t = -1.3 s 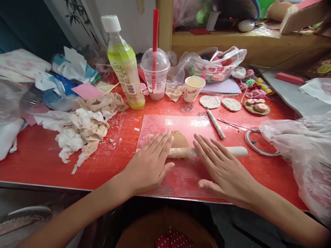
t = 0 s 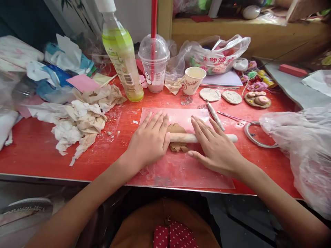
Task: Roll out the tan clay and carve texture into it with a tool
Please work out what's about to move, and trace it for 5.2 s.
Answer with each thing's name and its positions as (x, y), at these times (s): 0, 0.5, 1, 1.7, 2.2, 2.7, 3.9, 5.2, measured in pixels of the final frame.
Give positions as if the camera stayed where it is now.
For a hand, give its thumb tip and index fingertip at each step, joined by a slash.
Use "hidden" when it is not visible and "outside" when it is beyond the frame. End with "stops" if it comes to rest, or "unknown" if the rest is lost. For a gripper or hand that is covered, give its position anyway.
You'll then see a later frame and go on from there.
white rolling pin: (190, 138) (190, 147) (192, 146) (186, 124) (187, 121) (186, 123) (188, 133) (187, 148)
left hand: (170, 134)/(170, 116) (171, 150)/(174, 129) (177, 151)/(173, 128) (171, 110)/(170, 103) (170, 105)/(170, 95) (169, 108)/(170, 98) (169, 124)/(171, 111) (172, 161)/(173, 135)
right hand: (187, 154)/(191, 120) (191, 173)/(194, 137) (190, 170)/(194, 134) (187, 117)/(188, 96) (185, 109)/(184, 91) (187, 113)/(184, 96) (189, 137)/(188, 114) (189, 171)/(188, 139)

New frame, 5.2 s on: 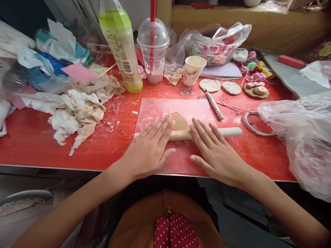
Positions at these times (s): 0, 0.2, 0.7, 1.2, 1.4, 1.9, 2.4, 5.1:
white rolling pin: (188, 135) (188, 126) (185, 115) (185, 120) (187, 122) (188, 134) (189, 120) (156, 106)
left hand: (174, 148)/(174, 123) (175, 129)/(173, 107) (169, 102)/(170, 93) (170, 112)/(171, 102) (172, 119)/(172, 107) (173, 148)/(178, 126) (169, 127)/(170, 114) unknown
right hand: (190, 157)/(189, 126) (186, 136)/(187, 109) (184, 102)/(181, 87) (186, 115)/(184, 96) (186, 123)/(185, 104) (189, 156)/(189, 125) (253, 86)/(239, 91) unknown

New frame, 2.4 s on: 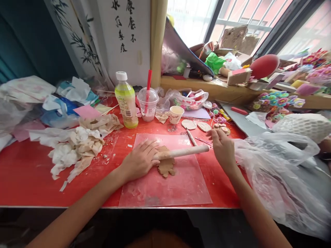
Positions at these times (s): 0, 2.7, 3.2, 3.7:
white rolling pin: (175, 154) (148, 141) stops
grey pointed carving tool: (191, 137) hidden (187, 154) (190, 145)

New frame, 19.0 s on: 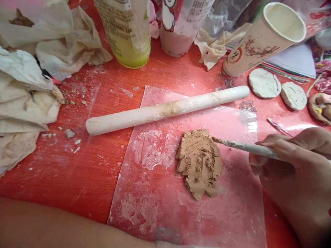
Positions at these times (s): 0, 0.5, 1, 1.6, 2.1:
grey pointed carving tool: hidden (264, 185) (263, 213) outside hidden

